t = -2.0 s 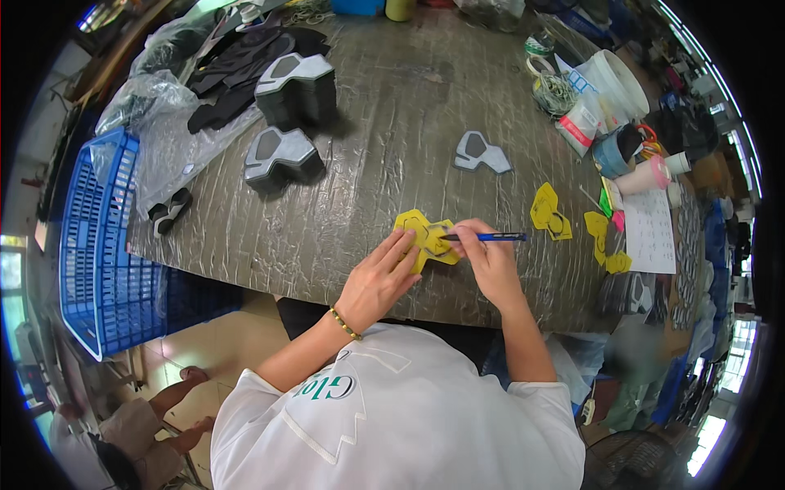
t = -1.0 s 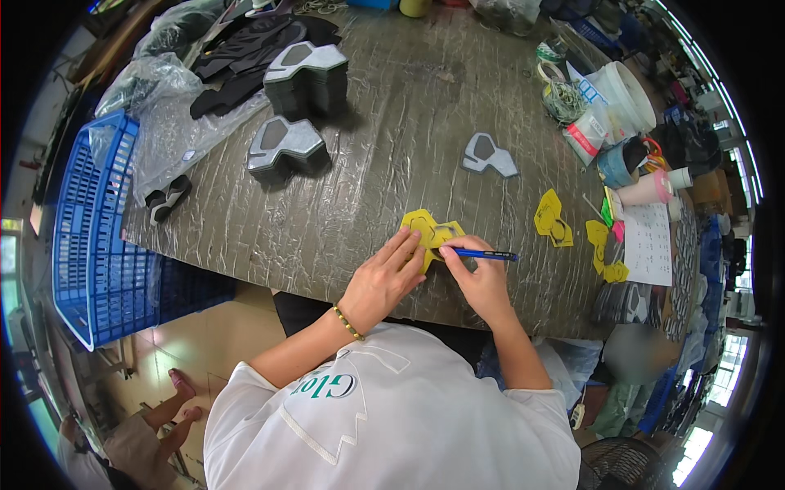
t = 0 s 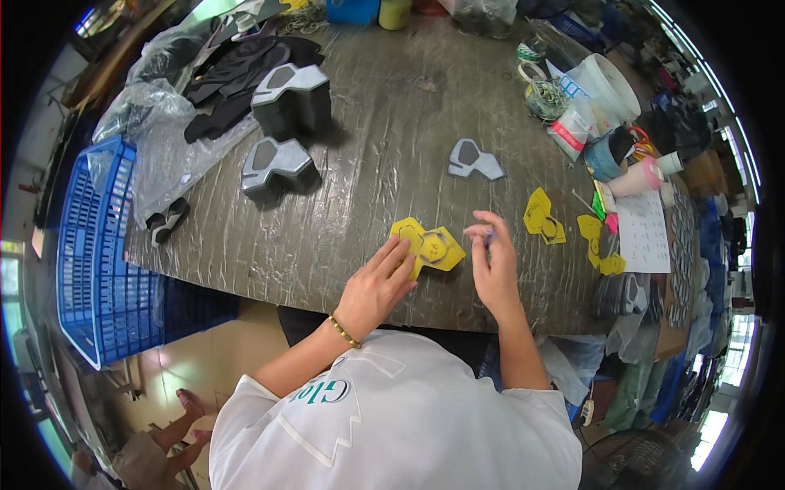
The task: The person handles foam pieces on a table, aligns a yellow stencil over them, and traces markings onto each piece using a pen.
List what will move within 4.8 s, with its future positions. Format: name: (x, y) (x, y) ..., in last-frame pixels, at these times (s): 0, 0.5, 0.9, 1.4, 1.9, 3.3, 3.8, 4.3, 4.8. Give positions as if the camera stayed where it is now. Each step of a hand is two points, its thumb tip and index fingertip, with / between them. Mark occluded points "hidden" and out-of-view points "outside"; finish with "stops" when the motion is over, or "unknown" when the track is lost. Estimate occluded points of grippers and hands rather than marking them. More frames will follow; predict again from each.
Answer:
yellow stencil: (426, 246) (418, 253) (343, 214) (335, 223) (338, 235) (417, 248) stops
blue pen: (488, 238) (464, 255) (433, 255) (517, 209) (515, 156) (439, 275) (441, 275) (443, 283) (438, 283)
gray and black foam piece: (475, 160) (475, 160) (475, 160) (475, 160) (471, 157) (477, 189) stops
gray and black foam piece: hidden (435, 234) (418, 252) (460, 207) (462, 213) hidden hidden hidden hidden
left hand: (408, 285)/(410, 259) (414, 280)/(400, 255) (353, 232)/(332, 203) (347, 239)/(322, 213) (349, 251)/(324, 224) (405, 287)/(397, 259) (399, 289)/(396, 259) (398, 288)/(394, 258) (405, 295)/(393, 260)
right hand: (471, 244)/(465, 234) (448, 263)/(447, 244) (446, 265)/(456, 237) (492, 209)/(492, 208) (490, 165)/(499, 161) (444, 280)/(450, 255) (437, 283)/(456, 249) (439, 282)/(452, 256) (440, 282)/(450, 256)

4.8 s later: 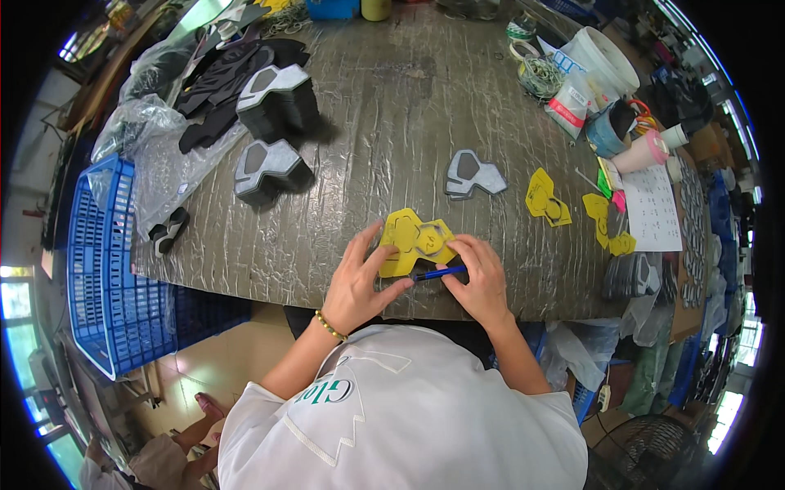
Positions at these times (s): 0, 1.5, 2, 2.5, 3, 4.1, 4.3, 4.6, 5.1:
blue pen: (440, 273) (439, 272) (480, 230) (481, 230) (472, 253) (496, 168) (499, 162) (513, 238) (514, 247)
gray and black foam piece: hidden hidden hidden hidden hidden hidden hidden (488, 230) (474, 245)
left hand: (406, 287)/(391, 252) (401, 277)/(401, 252) (408, 277)/(411, 250) (408, 277)/(410, 252) (407, 278)/(411, 253) (405, 275)/(410, 251) (405, 275)/(408, 253) (398, 277)/(403, 251) (388, 280)/(395, 253)
right hand: (442, 272)/(451, 244) (440, 272)/(450, 247) (448, 229)/(448, 226) (447, 230)/(449, 228) (437, 255)/(440, 251) (490, 186)/(502, 161) (486, 196)/(495, 181) (509, 249)/(518, 221) (499, 264)/(516, 231)

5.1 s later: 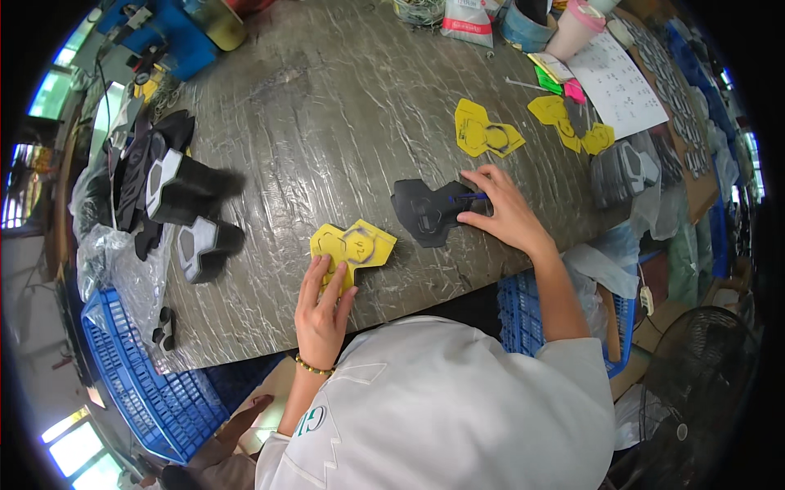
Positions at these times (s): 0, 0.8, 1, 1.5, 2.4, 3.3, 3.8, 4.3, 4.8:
blue pen: (470, 196) (530, 181) (525, 182) stops
gray and black foam piece: (434, 208) (470, 190) (473, 192) (471, 194) (471, 192) (471, 192) (470, 194) (463, 209) (463, 209)
right hand: (462, 222)/(465, 178) (497, 192)/(503, 179) (500, 188)/(507, 178) (500, 189)/(507, 180) (501, 187)/(508, 179) (501, 186)/(507, 178) (500, 188)/(506, 176) (492, 199)/(496, 186) (492, 200)/(495, 187)

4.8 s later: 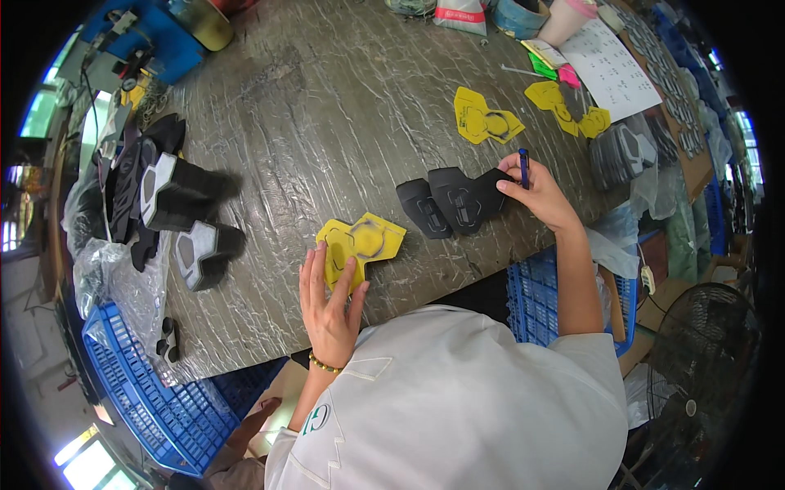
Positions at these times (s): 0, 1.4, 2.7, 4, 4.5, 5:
yellow stencil: (358, 244) (360, 239) (337, 238) (290, 255) (353, 239) (360, 238)
blue pen: (524, 169) (457, 183) (404, 227) (400, 236) (431, 165) (415, 254)
gray and black foam piece: (467, 197) (438, 200) hidden hidden hidden hidden
gray and black foam piece: hidden hidden (357, 267) (366, 235) (399, 148) (399, 145)
left hand: (359, 287)/(350, 261) (362, 282)/(351, 259) (318, 267)/(300, 266) (285, 285)/(266, 281) (339, 266)/(318, 250) (368, 278)/(338, 259)
right hand: (496, 187)/(498, 174) (461, 202)/(453, 185) (375, 232)/(367, 215) (387, 231)/(389, 204) (423, 178)/(423, 151) (404, 255)/(396, 221)

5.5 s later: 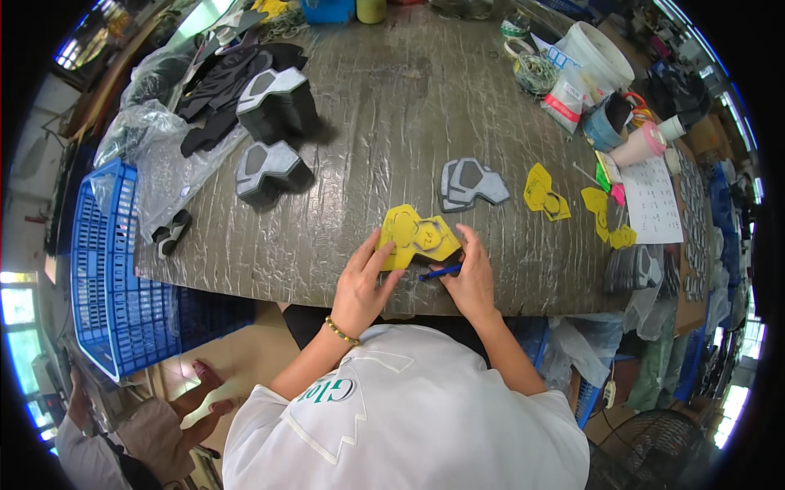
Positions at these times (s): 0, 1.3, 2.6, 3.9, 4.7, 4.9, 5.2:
yellow stencil: (417, 236) (416, 235) (417, 233) (399, 249) (411, 232) (411, 230) (418, 228)
blue pen: (442, 272) (502, 242) (469, 250) (605, 116) (423, 253) (422, 252) (443, 234)
left hand: (397, 274)/(390, 245) (397, 273)/(405, 248) (402, 274)/(409, 250) (375, 289)/(384, 265) (392, 269)/(394, 255) (395, 269)/(398, 251) (401, 266)/(409, 243)
right hand: (435, 269)/(457, 228) (475, 227)/(473, 225) (432, 249)/(439, 249) (598, 126)/(612, 117) (433, 252)/(444, 231) (436, 253)/(443, 229) (447, 242)/(453, 224)

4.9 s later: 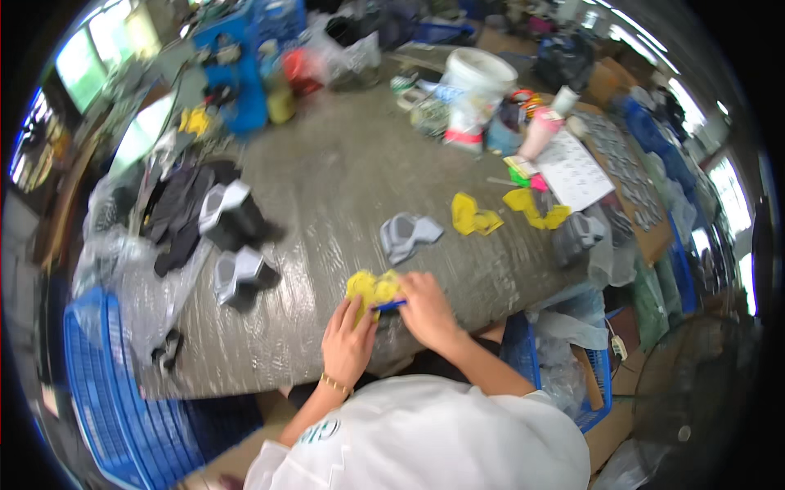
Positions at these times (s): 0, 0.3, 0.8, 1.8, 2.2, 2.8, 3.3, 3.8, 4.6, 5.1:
yellow stencil: (374, 290) (379, 286) (332, 282) (378, 297) (377, 298) (377, 295) stops
blue pen: (390, 305) (402, 284) (400, 287) (412, 308) (409, 311) (407, 317) (434, 255) (419, 262) (433, 286) (416, 278)
gray and black foam piece: hidden hidden (379, 299) (414, 231) stops
left hand: (373, 327)/(370, 311) (377, 323)/(376, 302) (313, 308)/(293, 294) (360, 316)/(352, 296) (376, 332)/(360, 307) (375, 329)/(363, 305) (377, 329)/(376, 307) stops
right hand: (401, 302)/(400, 280) (407, 289)/(407, 272) (407, 290)/(403, 264) (416, 309)/(409, 289) (415, 316)/(404, 293) (412, 315)/(404, 292) (413, 262)/(411, 269) (396, 273)/(399, 274) (407, 297)/(410, 294) (423, 283)/(416, 269)

